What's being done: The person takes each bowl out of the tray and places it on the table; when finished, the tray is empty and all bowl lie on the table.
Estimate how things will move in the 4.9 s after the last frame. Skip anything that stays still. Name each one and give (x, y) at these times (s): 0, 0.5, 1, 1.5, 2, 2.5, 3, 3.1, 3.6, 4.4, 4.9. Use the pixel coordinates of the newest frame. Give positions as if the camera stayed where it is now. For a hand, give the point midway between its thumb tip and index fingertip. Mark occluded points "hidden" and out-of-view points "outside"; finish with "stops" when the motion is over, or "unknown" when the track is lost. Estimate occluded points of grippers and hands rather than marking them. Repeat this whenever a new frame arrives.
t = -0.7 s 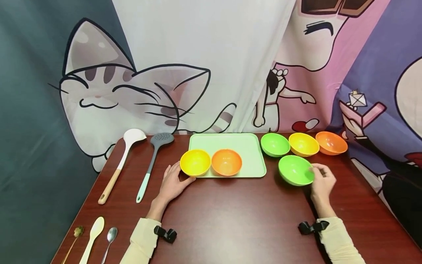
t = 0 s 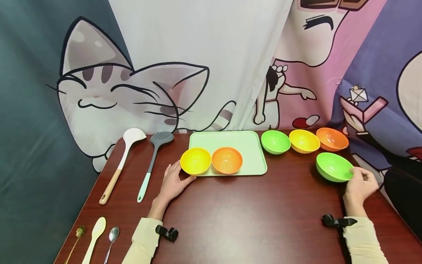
green plastic bowl: (334, 167) (348, 168) (350, 166) stops
right hand: (356, 169) (373, 176) (374, 175) (373, 174) (373, 173) (374, 174) (375, 175) (375, 176) (378, 180) (364, 180) (334, 176)

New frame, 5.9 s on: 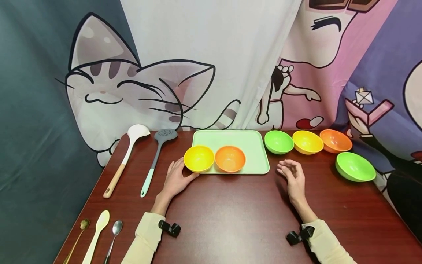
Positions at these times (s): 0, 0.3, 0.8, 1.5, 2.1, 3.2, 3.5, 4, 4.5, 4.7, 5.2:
orange plastic bowl: (230, 159) (230, 159) (230, 159) (230, 159) (230, 159) (231, 166) (230, 167) (234, 170) (249, 173) (256, 173) (284, 171)
right hand: (285, 164) (275, 162) (258, 158) (245, 156) (243, 157) (244, 159) (242, 160) (247, 163) (263, 166) (270, 167) (300, 168)

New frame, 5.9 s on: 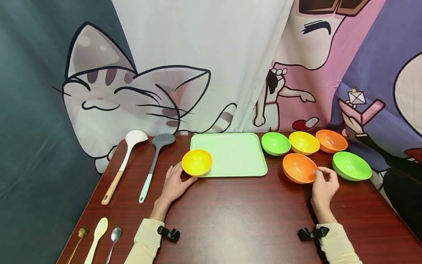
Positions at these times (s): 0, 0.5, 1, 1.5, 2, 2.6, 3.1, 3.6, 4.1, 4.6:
orange plastic bowl: (300, 169) (308, 167) (315, 167) (318, 166) stops
right hand: (319, 170) (327, 171) (332, 173) (336, 173) (339, 173) (329, 180) (285, 175) (251, 168) (222, 160) (209, 157)

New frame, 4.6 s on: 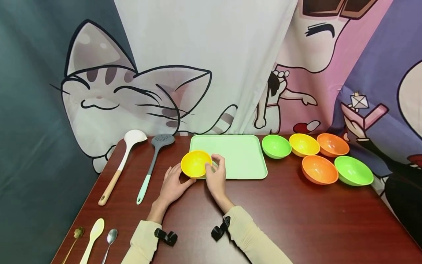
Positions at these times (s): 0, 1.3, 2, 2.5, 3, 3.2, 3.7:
yellow plastic bowl: (196, 164) (212, 178) (270, 182) (287, 178) (288, 176) (288, 174) hidden
right hand: (209, 158) (226, 170) (284, 177) (300, 182) stops

